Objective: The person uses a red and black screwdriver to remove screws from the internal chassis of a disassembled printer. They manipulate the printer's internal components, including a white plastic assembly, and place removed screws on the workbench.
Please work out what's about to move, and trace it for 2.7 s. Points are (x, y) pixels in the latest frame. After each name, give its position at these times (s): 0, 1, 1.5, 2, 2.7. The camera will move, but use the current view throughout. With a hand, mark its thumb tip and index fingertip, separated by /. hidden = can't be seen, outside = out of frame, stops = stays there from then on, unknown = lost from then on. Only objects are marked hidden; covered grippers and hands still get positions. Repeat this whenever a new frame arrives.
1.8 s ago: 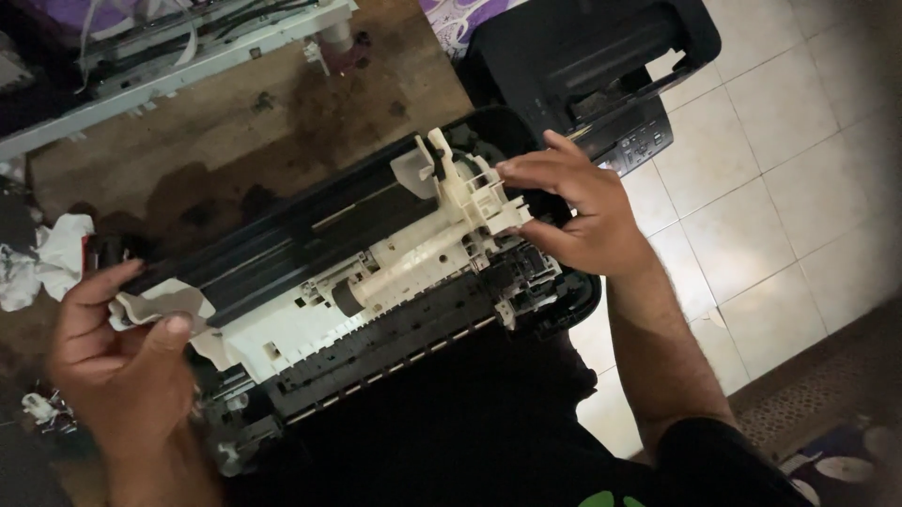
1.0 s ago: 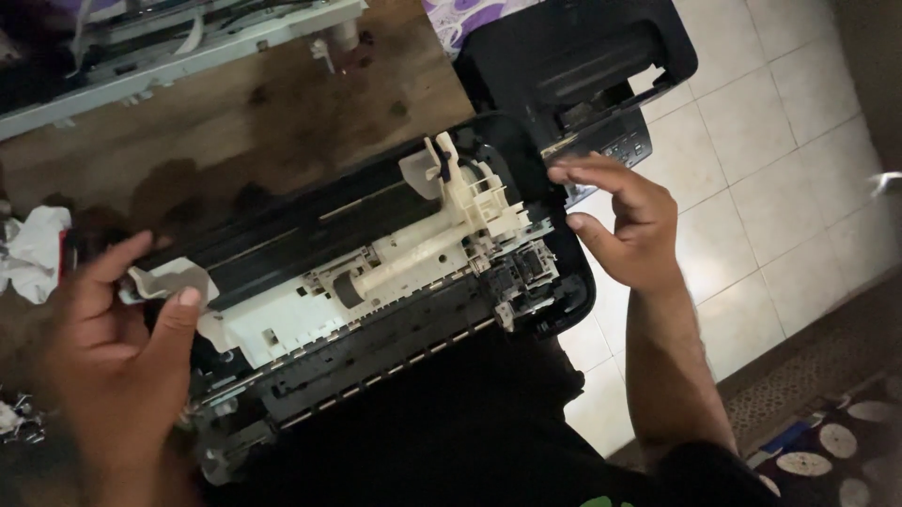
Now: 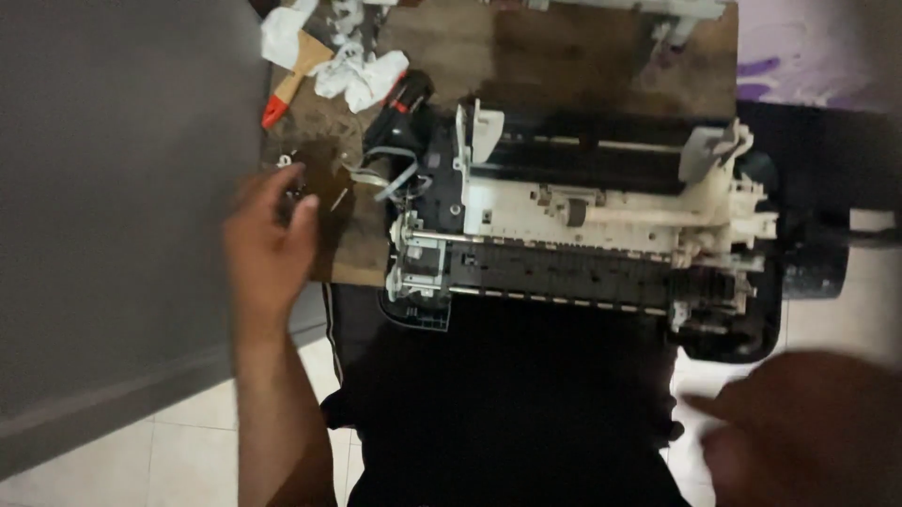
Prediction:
red and black screwdriver: (403, 104) (380, 130) (341, 127) (288, 123) (695, 389)
left hand: (308, 199)/(295, 164) (352, 158)/(355, 152) unknown
right hand: (857, 346)/(836, 334) (854, 399)/outside (890, 408)/outside (899, 407)/outside (713, 487)/(880, 330)

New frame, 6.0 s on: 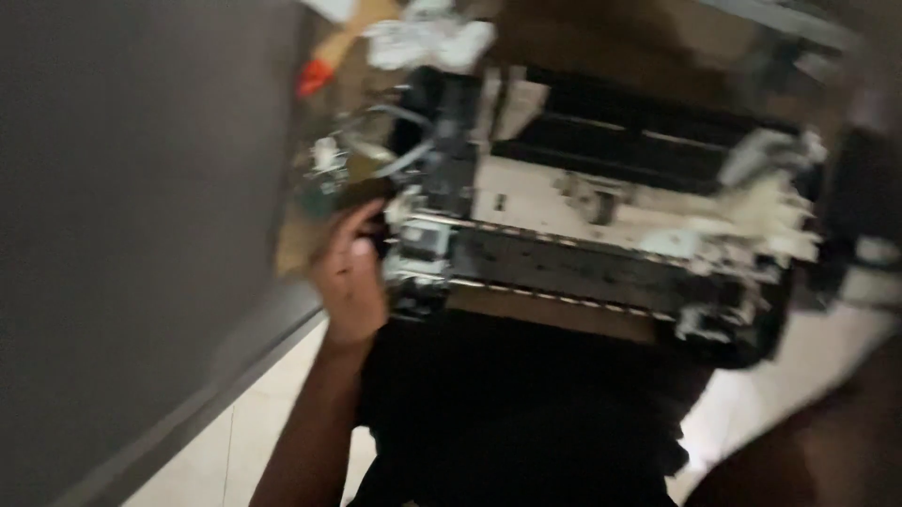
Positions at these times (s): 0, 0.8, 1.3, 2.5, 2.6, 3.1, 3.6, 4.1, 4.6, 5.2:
black printer chassis with white plastic assembly: (609, 218) (632, 241) stops
left hand: (355, 237)/(375, 203) (320, 259)/(340, 221) (355, 256)/(363, 220) (360, 251)/(358, 214) (356, 254)/(349, 220) (357, 248)/(363, 211) (345, 244)/(352, 210) (341, 250)/(348, 214) (327, 249)/(335, 217) (331, 250)/(336, 215)

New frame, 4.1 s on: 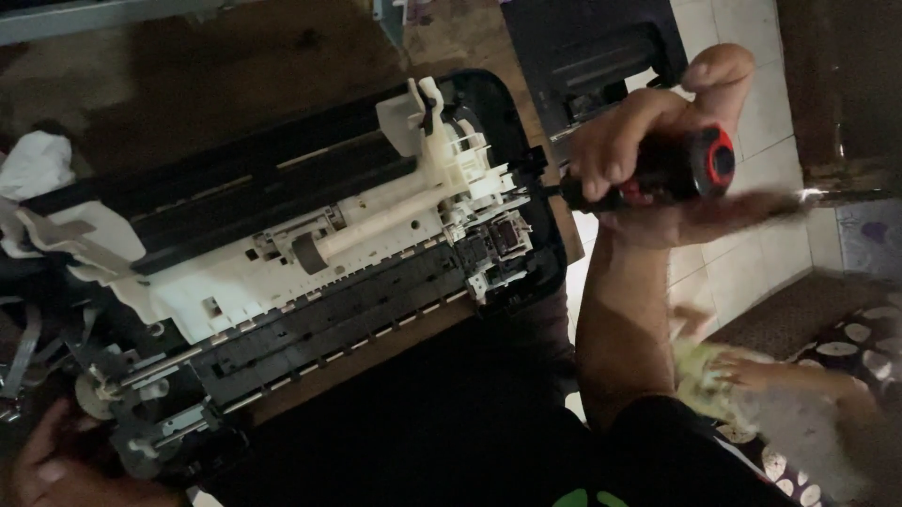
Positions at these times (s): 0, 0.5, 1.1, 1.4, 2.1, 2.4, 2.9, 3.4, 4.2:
red and black screwdriver: (657, 170) (650, 156) (642, 156) (642, 163) (641, 157) (639, 167) (640, 161) (638, 197) (637, 189)
left hand: (42, 465)/(60, 400) (48, 460)/(54, 408) (42, 465)/(57, 404) (44, 470)/(55, 409) (67, 464)/(70, 410) (47, 471)/(67, 410) (50, 467)/(57, 415) (37, 484)/(47, 425) (31, 496)/(67, 416)
right hand: (771, 198)/(691, 102) (744, 171)/(694, 49) (727, 156)/(636, 82) (658, 218)/(698, 109) (730, 159)/(692, 107) (740, 131)/(628, 119) (637, 198)/(627, 79) (622, 240)/(659, 156) (674, 228)/(636, 134)

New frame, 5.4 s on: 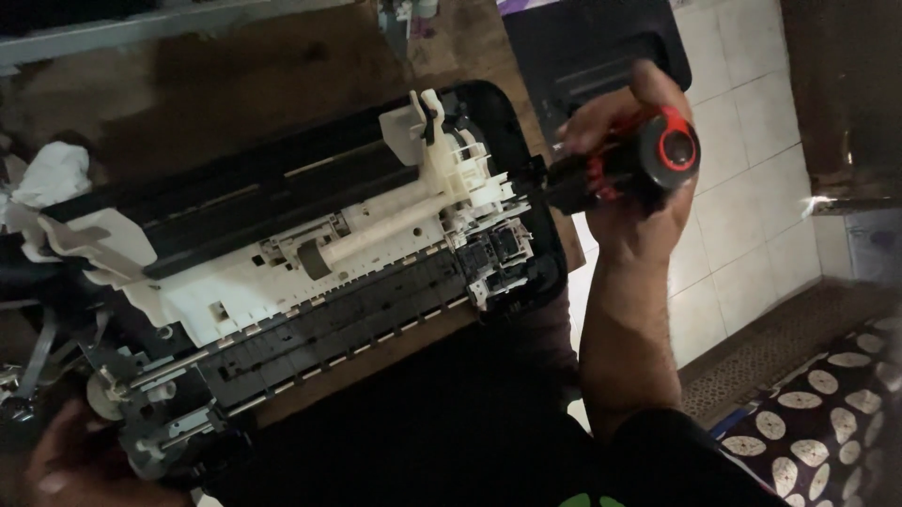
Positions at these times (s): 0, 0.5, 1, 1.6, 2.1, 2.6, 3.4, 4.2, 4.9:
red and black screwdriver: (629, 165) (660, 161) (674, 198) (669, 177) (681, 159) (652, 160) (647, 173) (626, 162) (648, 192)
left hand: (46, 482)/(69, 411) (57, 462)/(92, 388) (59, 453)/(77, 386) (61, 449)/(78, 387) (68, 444)/(77, 392) (60, 464)/(76, 405) (73, 443)/(92, 402) (50, 475)/(72, 409) (49, 473)/(72, 407)
right hand: (657, 200)/(637, 84) (700, 194)/(635, 121) (776, 244)/(649, 157) (695, 227)/(630, 131) (650, 189)/(613, 160) (636, 189)/(587, 161) (625, 210)/(588, 167) (579, 208)/(596, 142) (615, 235)/(599, 170)

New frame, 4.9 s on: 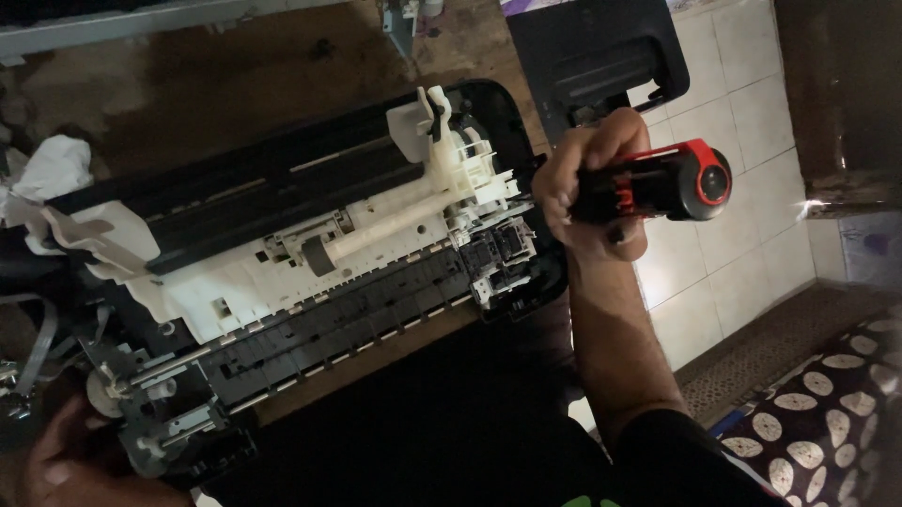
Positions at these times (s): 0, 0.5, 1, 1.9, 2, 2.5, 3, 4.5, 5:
red and black screwdriver: (651, 187) (682, 193) (799, 226) (618, 175) (604, 174) (582, 192) (582, 182) (581, 152) (602, 152)
right hand: (619, 229)/(602, 166) (658, 238)/(624, 181) (832, 282)/(729, 219) (601, 209)/(563, 160) (579, 211)/(547, 165) (547, 226)/(530, 178) (512, 185)/(573, 127) (557, 166)/(574, 94) (651, 184)/(563, 123)

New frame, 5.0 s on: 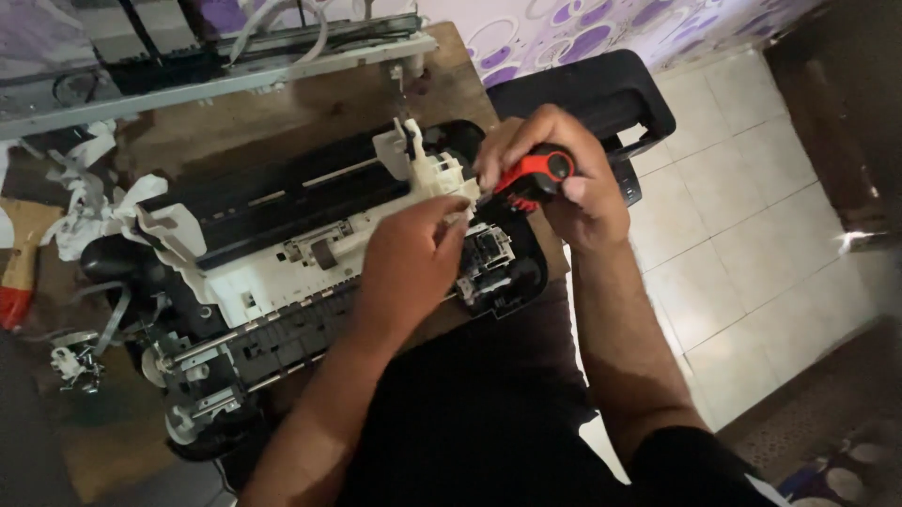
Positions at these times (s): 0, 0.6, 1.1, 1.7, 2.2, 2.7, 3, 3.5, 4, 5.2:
red and black screwdriver: (533, 176) (541, 212) (541, 197) (564, 197) (550, 176) (547, 177) (555, 188) (559, 195) (565, 200) (506, 205)
left hand: (465, 232)/(471, 206) (472, 215)/(465, 248) (478, 225)/(478, 221) (486, 232)/(477, 225) (472, 221)/(464, 224) (476, 216)/(462, 226) (475, 220)/(470, 225) (476, 220)/(470, 224) (479, 218)/(466, 228) (467, 223)/(473, 214)
right hand: (567, 194)/(506, 159) (527, 237)/(534, 154) (531, 223)/(535, 136) (537, 228)/(565, 124) (502, 203)/(545, 118) (514, 195)/(553, 115) (504, 209)/(560, 111) (502, 191)/(558, 128) (513, 193)/(564, 144) (486, 262)/(475, 168)

